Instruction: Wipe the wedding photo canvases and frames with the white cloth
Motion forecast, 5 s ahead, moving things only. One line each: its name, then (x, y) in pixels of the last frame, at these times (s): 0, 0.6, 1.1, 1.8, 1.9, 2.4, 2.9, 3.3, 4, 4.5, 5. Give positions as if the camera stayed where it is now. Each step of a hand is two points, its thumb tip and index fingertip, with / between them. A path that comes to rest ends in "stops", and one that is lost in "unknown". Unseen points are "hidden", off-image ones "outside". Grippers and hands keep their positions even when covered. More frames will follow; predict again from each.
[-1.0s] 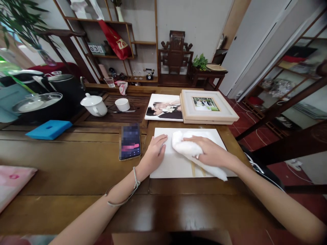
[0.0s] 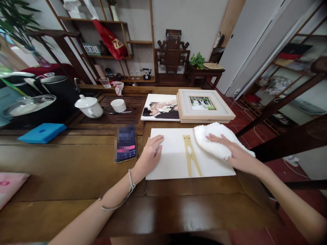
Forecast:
white cloth: (219, 141) (214, 137) (224, 160) (226, 167) (221, 155) (215, 151) (209, 139) (218, 171) (197, 140) (193, 149) (179, 181)
right hand: (225, 162)/(207, 144) (216, 152)/(199, 134) (230, 181)/(206, 155) (228, 188)/(206, 163) (220, 172)/(205, 151) (211, 168)/(198, 149) (198, 147)/(194, 131) (214, 192)/(193, 163) (184, 158)/(178, 139) (186, 168)/(176, 147) (158, 208)/(154, 171)

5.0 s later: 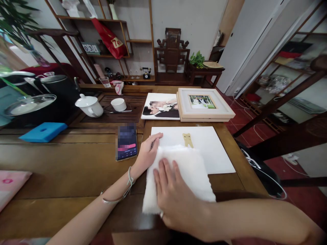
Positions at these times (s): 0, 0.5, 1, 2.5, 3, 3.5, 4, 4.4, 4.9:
white cloth: (179, 178) (190, 141) (175, 132) (209, 169) (197, 137) (226, 169) (213, 141) (223, 161) (215, 147)
left hand: (159, 139)/(164, 136) (164, 145)/(167, 138) (164, 144)/(168, 140) stops
right hand: (159, 204)/(155, 169) (180, 145)/(174, 136) (167, 133)/(165, 132) (219, 192)/(191, 168) (195, 145)/(184, 129) (238, 193)/(205, 168) (218, 161)/(197, 141) (223, 180)/(205, 158) (209, 166)/(199, 145)

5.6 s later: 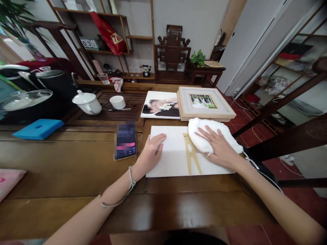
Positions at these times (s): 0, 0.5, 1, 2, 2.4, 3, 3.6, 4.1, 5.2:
white cloth: (212, 136) (214, 155) (214, 169) (194, 163) (178, 162) (192, 143) (181, 132) (194, 171) (217, 141)
left hand: (161, 144)/(168, 139) (161, 144)/(169, 138) (161, 144)/(169, 139) (161, 145)/(168, 138) (158, 138)/(164, 133) (163, 145)/(170, 142) (163, 145)/(170, 144) (160, 144)/(167, 137) (161, 144)/(167, 137)
right hand: (205, 151)/(195, 134) (211, 173)/(198, 151) (216, 189)/(195, 168) (192, 188)/(174, 163) (161, 181)/(157, 155) (190, 149)/(180, 136) (170, 133)/(168, 132) (189, 193)/(173, 167) (216, 158)/(204, 142)

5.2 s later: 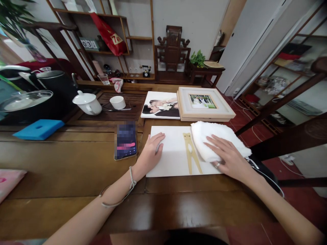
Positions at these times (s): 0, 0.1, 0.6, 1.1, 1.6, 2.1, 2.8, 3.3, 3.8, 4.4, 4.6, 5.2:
white cloth: (218, 141) (216, 148) (217, 149) (220, 154) (220, 160) (215, 140) (212, 138) (227, 168) (216, 144) (209, 141) (197, 137) (194, 144)
left hand: (162, 144)/(168, 137) (162, 144)/(168, 138) (162, 143)/(167, 136) (169, 149)/(170, 137) stops
right hand: (216, 158)/(205, 142) (212, 170)/(202, 151) (205, 160)/(200, 142) (215, 168)/(205, 149) (215, 180)/(204, 158) (208, 155)/(198, 140) (205, 152)/(197, 134) (221, 196)/(208, 161) (205, 160)/(195, 140) (197, 143)/(191, 130) (188, 143)/(180, 131) (189, 160)/(177, 140)

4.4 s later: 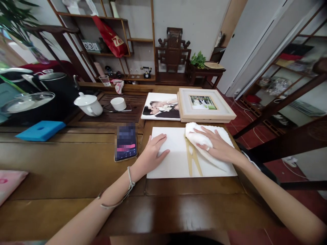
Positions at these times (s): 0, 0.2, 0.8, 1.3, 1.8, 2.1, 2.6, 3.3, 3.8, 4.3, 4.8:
white cloth: (209, 143) (197, 139) (194, 146) (181, 182) (192, 147) (172, 134) (194, 141) (190, 139) (199, 161) (210, 154) (193, 143)
left hand: (168, 150)/(170, 138) (166, 148)/(170, 138) (163, 146)/(170, 138) (159, 138)/(166, 136) (165, 147)/(169, 140) (165, 146)/(170, 143) (165, 147)/(169, 140) (159, 140)/(161, 132) (161, 143)/(158, 132) (160, 143)/(157, 132) (163, 146)/(166, 137)
right hand: (197, 144)/(191, 132) (188, 145)/(180, 132) (189, 162)/(177, 142) (163, 215)/(154, 173) (183, 146)/(175, 137) (166, 134)/(160, 130) (190, 161)/(178, 143) (180, 153)/(173, 136) (214, 184)/(192, 169) (209, 174)/(193, 154) (185, 164)/(175, 147)

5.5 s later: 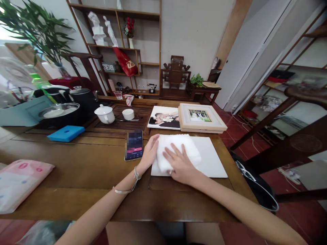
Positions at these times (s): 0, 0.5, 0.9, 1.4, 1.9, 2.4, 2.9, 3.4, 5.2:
white cloth: (177, 153) (208, 160) (213, 162) (212, 158) (223, 162) (237, 167) (222, 171) (219, 170) (219, 170)
dark wedding photo canvas with white back and stand: (186, 155) (186, 155) (186, 156) (184, 154) (193, 143) (181, 158) (158, 177) (156, 179) (165, 131)
left hand: (158, 141)/(160, 136) (163, 145)/(160, 136) (160, 140)/(158, 133) (147, 135)/(146, 129) (178, 141)/(170, 126) (163, 147)/(159, 143) (147, 164)/(143, 157) (145, 169)/(142, 163) (148, 112)/(154, 113)
right hand: (170, 171)/(164, 154) (217, 179)/(203, 163) (215, 179)/(201, 162) (211, 170)/(207, 158) unknown

